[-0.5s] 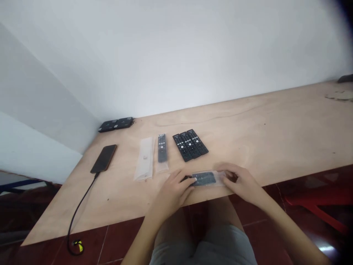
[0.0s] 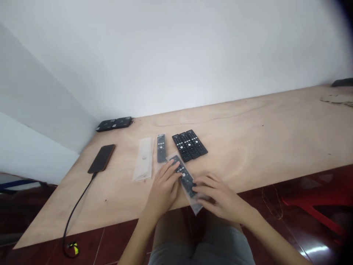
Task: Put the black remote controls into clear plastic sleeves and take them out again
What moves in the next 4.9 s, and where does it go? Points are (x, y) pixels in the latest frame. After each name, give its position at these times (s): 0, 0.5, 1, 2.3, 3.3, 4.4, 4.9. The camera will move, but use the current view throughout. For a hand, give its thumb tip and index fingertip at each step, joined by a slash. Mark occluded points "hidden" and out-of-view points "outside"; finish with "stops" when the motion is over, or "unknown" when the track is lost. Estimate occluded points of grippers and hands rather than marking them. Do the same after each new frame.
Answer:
black remote control: (184, 176) (170, 152) (168, 146) stops
clear plastic sleeve: (185, 180) (170, 155) (168, 149) (169, 151) stops
black remote control: (181, 148) (181, 148) (181, 148) (191, 181) (181, 180) (185, 180) (186, 178)
left hand: (174, 178)/(184, 176) (167, 175)/(173, 163) (167, 175)/(172, 164) (174, 190)/(176, 177) (161, 187)/(166, 181) (177, 189)/(178, 175) (161, 193)/(162, 179)
right hand: (199, 199)/(191, 193) (176, 173)/(172, 168) (174, 166)/(172, 166) (207, 184)/(200, 170) (202, 180)/(195, 171) (191, 186)/(187, 173) (196, 183)/(190, 172)

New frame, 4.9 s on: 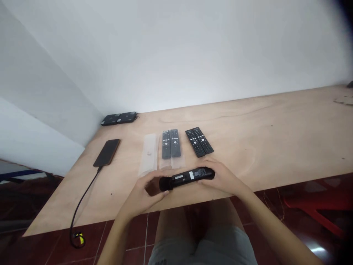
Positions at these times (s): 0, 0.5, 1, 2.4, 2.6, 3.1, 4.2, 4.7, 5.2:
black remote control: (191, 176) (195, 175) (193, 176) (201, 177) (205, 177) (208, 183) (207, 175) (206, 174) (203, 175)
clear plastic sleeve: (149, 155) (149, 155) (149, 155) (149, 154) (150, 155) (165, 166) (166, 164) (165, 166) (162, 172)
left hand: (167, 190)/(168, 176) (164, 190)/(164, 176) (180, 185)/(181, 172) (146, 171)/(148, 170) (146, 172)/(148, 173) (183, 180)/(187, 180) (187, 181)/(190, 169) (186, 184)/(191, 175) (187, 183)/(189, 171)
right hand: (201, 181)/(196, 170) (206, 179)/(200, 170) (206, 180)/(198, 172) (205, 185)/(201, 168) (211, 183)/(206, 171) (216, 190)/(208, 176) (211, 181)/(207, 169) (211, 181)/(206, 169) (208, 180)/(203, 169)

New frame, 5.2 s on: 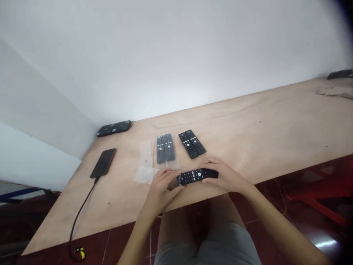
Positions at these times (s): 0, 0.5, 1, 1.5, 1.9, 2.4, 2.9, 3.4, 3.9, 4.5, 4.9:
black remote control: (197, 176) (195, 178) (188, 181) (171, 188) (175, 184) (182, 181) (183, 184) (181, 192) (189, 188) (195, 183) (182, 175)
clear plastic sleeve: (157, 177) (155, 187) (160, 192) (168, 189) (178, 183) (185, 179) (184, 181) (181, 189) (192, 189) (196, 188) (184, 180)
left hand: (182, 185)/(183, 173) (180, 188)/(182, 178) (185, 189)/(185, 172) (187, 186)/(191, 170) (185, 186)/(186, 173) (183, 186)/(185, 173) (181, 196)/(181, 188) (176, 214)/(182, 197) (176, 201)/(181, 189) (184, 178)/(186, 165) (176, 180)/(180, 172)
right hand: (202, 181)/(197, 170) (200, 183)/(195, 171) (195, 185)/(189, 166) (193, 173)/(189, 161) (202, 168)/(200, 158) (204, 167)/(201, 161) (196, 185)/(189, 181) (195, 186)/(184, 180) (206, 187)/(197, 184) (202, 197)/(193, 190) (190, 187)/(180, 183)

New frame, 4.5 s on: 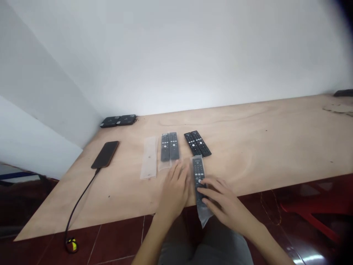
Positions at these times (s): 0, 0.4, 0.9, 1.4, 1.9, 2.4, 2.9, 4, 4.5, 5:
black remote control: (200, 184) (187, 175) (183, 152) (182, 147) stops
clear plastic sleeve: (201, 189) (188, 180) (183, 156) (183, 151) stops
black remote control: (193, 144) (193, 144) (193, 144) (193, 144) (191, 144) (197, 158) (204, 179) (184, 181) (184, 180) (186, 178)
left hand: (188, 178)/(191, 165) (180, 179)/(184, 171) (180, 181)/(184, 172) (185, 181)/(183, 166) (187, 183)/(185, 169) (186, 184)/(188, 173) (184, 186)/(190, 179) (171, 188)/(170, 188) stops
right hand: (206, 199)/(197, 191) (194, 188)/(184, 182) (187, 161)/(180, 159) (186, 158)/(180, 152) (192, 165)/(187, 157) (206, 179)/(199, 177) (225, 186)/(215, 182) (205, 182)/(201, 181) (205, 181)/(201, 179) (207, 180)/(203, 179)

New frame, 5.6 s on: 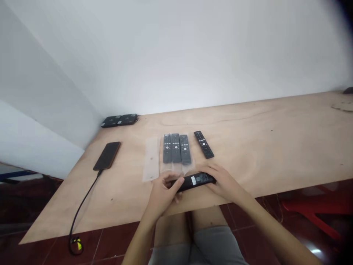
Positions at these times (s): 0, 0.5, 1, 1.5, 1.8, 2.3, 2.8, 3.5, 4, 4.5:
black remote control: (192, 181) (192, 184) (193, 184) (194, 183) (195, 182) (193, 185) (193, 185) (199, 180) (212, 176) (214, 181)
clear plastic sleeve: (151, 159) (151, 159) (151, 159) (151, 159) (151, 159) (151, 159) (151, 159) (151, 158) (167, 177) (164, 176)
left hand: (183, 178)/(181, 179) (187, 184)/(185, 180) (184, 190)/(187, 178) (168, 193)/(169, 179) (168, 193)/(169, 179) (179, 194)/(181, 184) (185, 193)/(189, 183) (150, 179)/(151, 178) (186, 196)/(188, 197) (188, 191)/(190, 192)
right hand: (205, 180)/(195, 170) (199, 192)/(194, 177) (199, 190)/(192, 176) (200, 189)/(193, 173) (200, 189)/(194, 173) (199, 194)/(195, 179) (198, 193)/(193, 179) (201, 189)/(198, 173) (216, 184)/(211, 173) (219, 190)/(212, 176)

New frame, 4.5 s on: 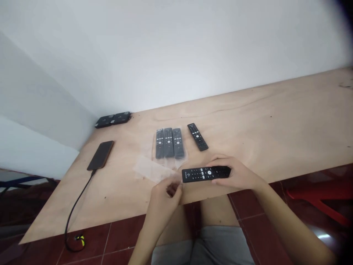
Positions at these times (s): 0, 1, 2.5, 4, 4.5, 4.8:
black remote control: (206, 174) (202, 176) (186, 182) (189, 148) (185, 143) (185, 142)
clear plastic sleeve: (158, 172) (156, 183) (190, 180) (190, 152) (186, 147) (187, 146)
left hand: (181, 185)/(183, 186) (184, 186)/(186, 174) (190, 186)/(194, 171) (183, 177)/(186, 170) (181, 179)/(185, 170) (180, 178)/(184, 169)
right hand: (212, 183)/(205, 169) (207, 185)/(199, 171) (209, 171)/(205, 164) (191, 164)/(187, 151) (192, 170)/(184, 167) (191, 170)/(184, 167)

